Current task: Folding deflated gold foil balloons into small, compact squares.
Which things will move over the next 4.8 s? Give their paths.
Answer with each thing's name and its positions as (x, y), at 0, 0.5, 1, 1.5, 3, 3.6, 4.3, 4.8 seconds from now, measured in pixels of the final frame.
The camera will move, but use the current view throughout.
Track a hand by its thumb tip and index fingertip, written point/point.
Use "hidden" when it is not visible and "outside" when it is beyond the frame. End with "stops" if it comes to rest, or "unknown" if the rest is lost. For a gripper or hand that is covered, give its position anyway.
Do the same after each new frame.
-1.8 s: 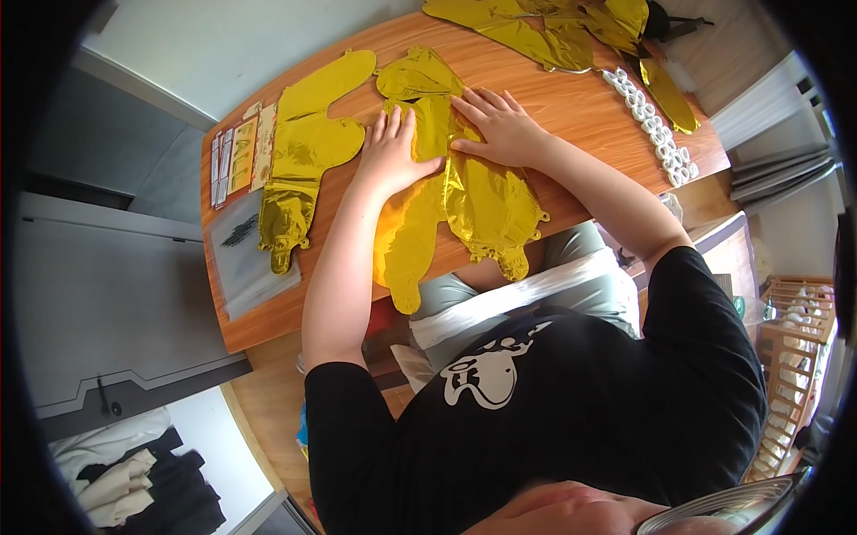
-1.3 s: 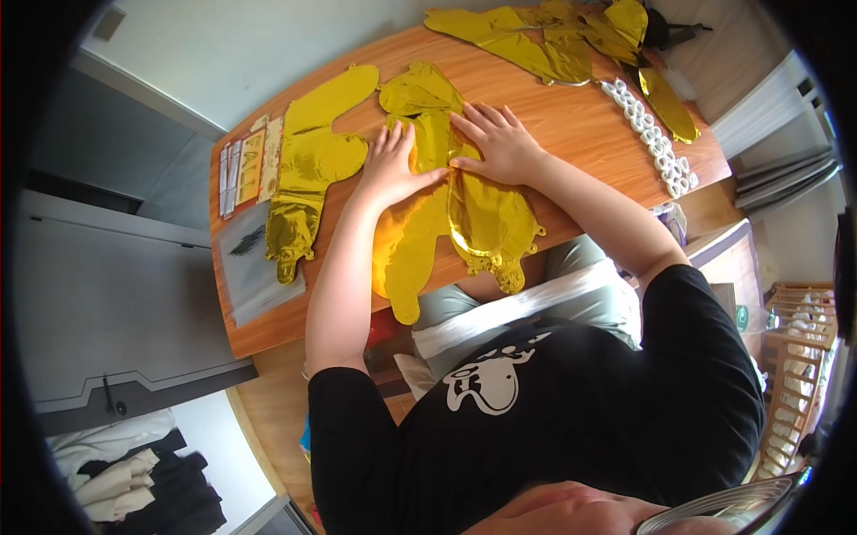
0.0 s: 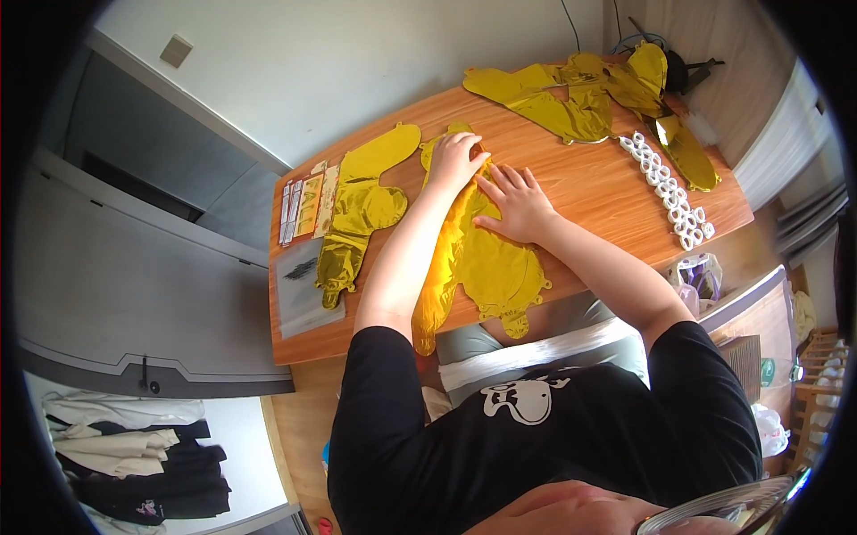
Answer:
gold foil balloon: (475, 238) (475, 235) (476, 239) (478, 239) (461, 231) stops
left hand: (488, 152)/(480, 143) (489, 158)/(484, 151) (491, 160)/(484, 154) (495, 148)/(499, 147) (468, 271)/(471, 257) (470, 263)/(489, 256) (467, 269)/(487, 267) (482, 274)/(500, 272)

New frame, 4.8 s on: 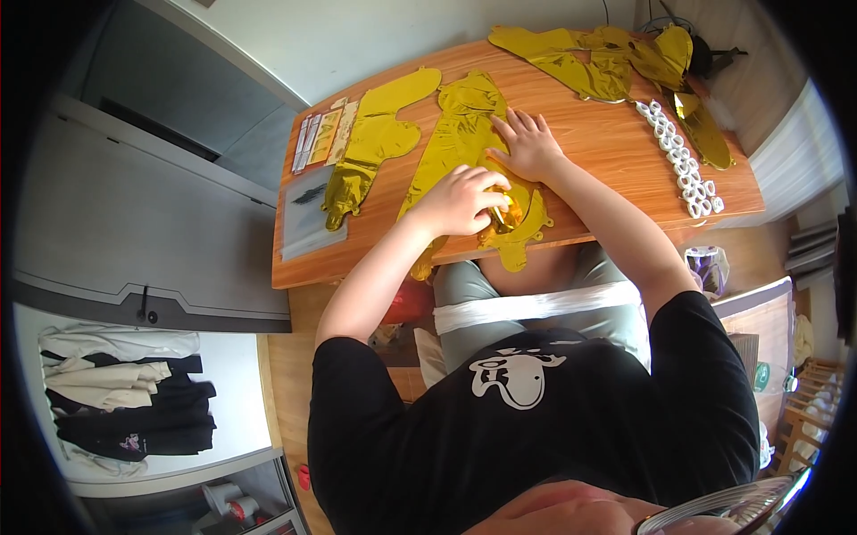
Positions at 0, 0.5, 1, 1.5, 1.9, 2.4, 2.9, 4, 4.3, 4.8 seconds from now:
gold foil balloon: (474, 160) (475, 165) (471, 166) (475, 161) (482, 169) (481, 172) (488, 180) (468, 177) (488, 169) (497, 167)
left hand: (486, 208)/(504, 208) (488, 226)/(492, 221) (508, 215)/(516, 203) (494, 211)/(491, 175) (494, 213)/(488, 148) (494, 215)/(484, 141) (491, 238)/(492, 146) (420, 246)/(423, 251) (509, 220)/(499, 211) (483, 169)/(464, 132)

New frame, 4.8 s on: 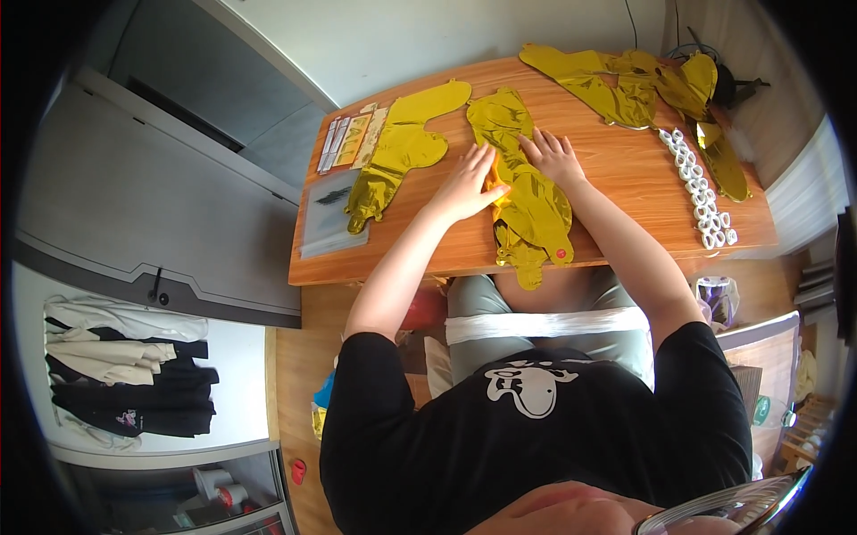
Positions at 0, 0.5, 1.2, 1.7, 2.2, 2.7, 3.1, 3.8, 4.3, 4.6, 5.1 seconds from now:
right hand: (532, 159)/(522, 134) (530, 157)/(531, 142) (535, 165)/(531, 145) (535, 164)/(531, 142) (512, 212)/(502, 205) (516, 232)/(495, 219) (512, 238)/(492, 221) (512, 241)/(492, 223) (505, 243)/(493, 225) (506, 244)/(493, 227) (513, 248)/(498, 230)

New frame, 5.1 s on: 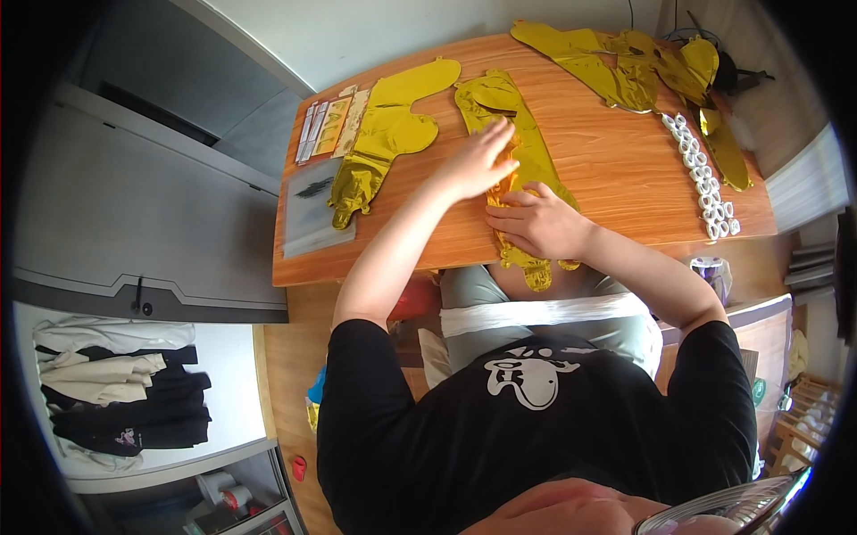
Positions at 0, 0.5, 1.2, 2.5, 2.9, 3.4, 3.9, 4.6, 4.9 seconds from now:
left hand: (517, 162)/(509, 121) (526, 187)/(518, 141) (534, 197)/(529, 148) (538, 210)/(533, 146) (523, 208)/(528, 150) unknown
right hand: (511, 239)/(495, 220) (526, 246)/(506, 218) (559, 176)/(547, 158) (566, 225)/(549, 214) (544, 237)/(534, 220) (546, 243)/(538, 235) (545, 221)/(538, 198) (550, 216)/(545, 193) (557, 220)/(550, 198)

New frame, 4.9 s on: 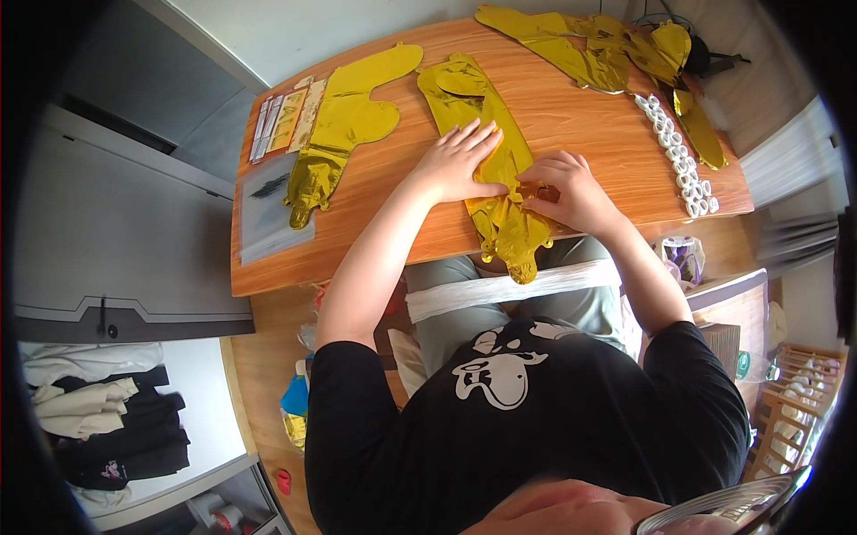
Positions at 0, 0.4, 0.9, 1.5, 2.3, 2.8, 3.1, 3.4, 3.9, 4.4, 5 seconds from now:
gold foil balloon: (498, 163) (498, 163) (498, 167) (500, 167) (507, 190) (509, 202) stops
right hand: (532, 204)/(524, 182) (528, 211)/(519, 177) (530, 229)/(509, 154) (549, 172)/(531, 157) (564, 237)/(533, 202) (556, 240)/(532, 223) (557, 244)/(534, 224) (553, 247)/(534, 229) (562, 243)/(546, 227) (563, 245)/(546, 232) (555, 247)/(532, 232)

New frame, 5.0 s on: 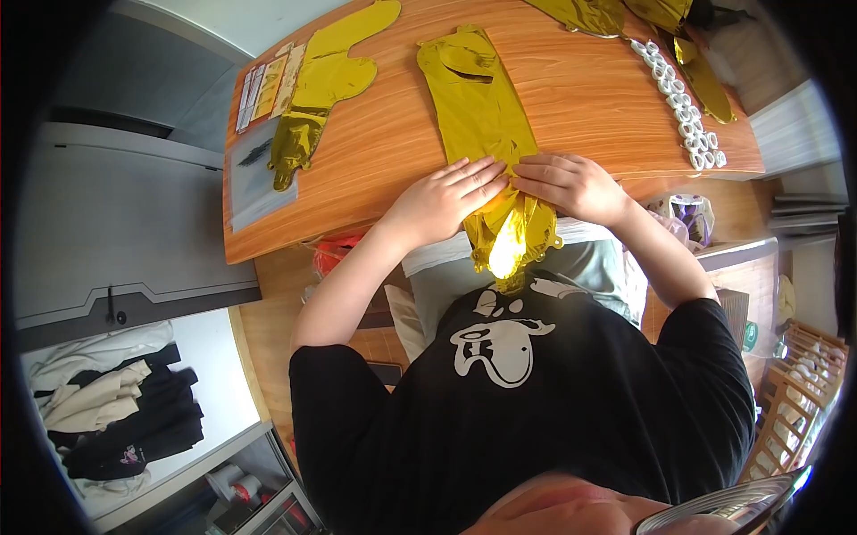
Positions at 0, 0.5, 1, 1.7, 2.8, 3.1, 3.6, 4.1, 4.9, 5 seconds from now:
gold foil balloon: (491, 147) (492, 147) (492, 146) (489, 126) (482, 102) (481, 100) (484, 101) (485, 100) (491, 114) (491, 115)
right hand: (546, 194)/(519, 178) (556, 193)/(538, 175) (553, 195)/(532, 178) (534, 189)/(519, 171) (514, 139)/(517, 126) (513, 141)/(517, 126) (536, 158)/(536, 119) (542, 159)/(542, 130) (562, 197)/(551, 181) (564, 197)/(552, 181)

